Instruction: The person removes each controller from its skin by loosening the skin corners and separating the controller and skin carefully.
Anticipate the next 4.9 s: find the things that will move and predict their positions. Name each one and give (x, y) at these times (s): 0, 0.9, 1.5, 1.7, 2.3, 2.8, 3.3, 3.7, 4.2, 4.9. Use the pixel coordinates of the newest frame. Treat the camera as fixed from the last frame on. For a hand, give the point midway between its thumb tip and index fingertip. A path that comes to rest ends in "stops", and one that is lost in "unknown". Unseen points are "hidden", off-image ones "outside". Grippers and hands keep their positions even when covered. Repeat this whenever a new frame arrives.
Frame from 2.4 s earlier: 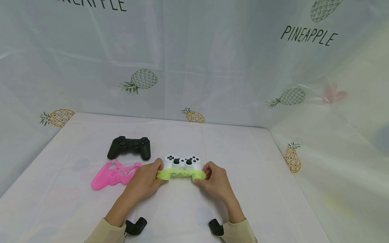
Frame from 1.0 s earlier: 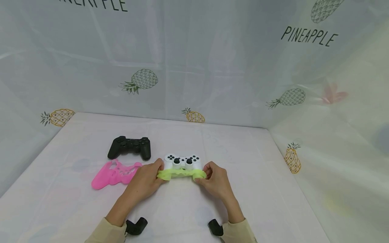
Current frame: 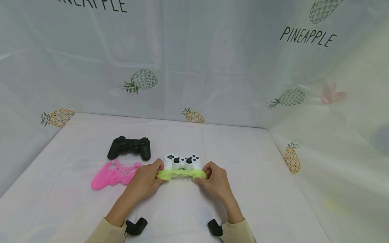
lime green controller skin: (182, 173) (182, 173) (182, 174) (182, 174) (182, 175) (182, 175) (181, 172) (182, 171) (181, 170) (180, 165)
left hand: (164, 178) (164, 178) (166, 179) (166, 179) (167, 180) (168, 178) (172, 176) (172, 174) (173, 173) (171, 165)

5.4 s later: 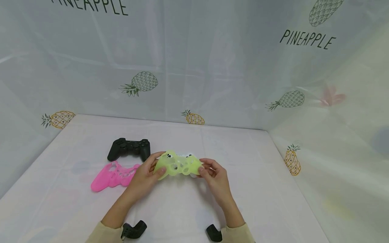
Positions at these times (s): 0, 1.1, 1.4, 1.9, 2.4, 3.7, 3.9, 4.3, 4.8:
lime green controller skin: (179, 165) (179, 166) (179, 166) (178, 166) (179, 166) (184, 167) (191, 169) (206, 169) (226, 170)
left hand: (165, 162) (163, 162) (163, 163) (162, 162) (163, 161) (170, 165) (176, 166) (191, 166) (210, 169)
right hand: (199, 167) (199, 167) (200, 166) (200, 168) (200, 168) (207, 167) (213, 168) (226, 167) (244, 169)

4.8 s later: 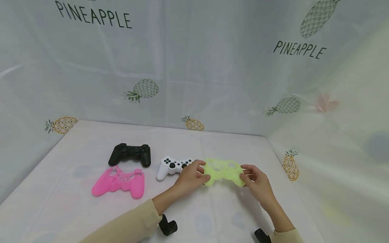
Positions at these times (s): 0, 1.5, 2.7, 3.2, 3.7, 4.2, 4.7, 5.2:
white game controller: (177, 166) (177, 166) (177, 166) (177, 166) (178, 166) (178, 166) (179, 166) (191, 159)
lime green controller skin: (224, 171) (234, 180) stops
left hand: (209, 173) (220, 182) (172, 157) (165, 163) (166, 166) (165, 171) (166, 172) (178, 165)
right hand: (243, 173) (253, 181) (225, 167) (205, 167) (192, 170) (191, 170) (192, 169) (204, 163)

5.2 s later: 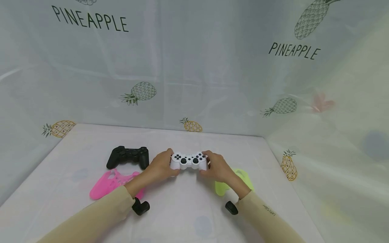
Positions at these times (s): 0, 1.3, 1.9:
white game controller: (189, 161) (228, 154) (227, 155)
left hand: (176, 167) (217, 159) (217, 160)
right hand: (202, 164) (239, 158) (238, 159)

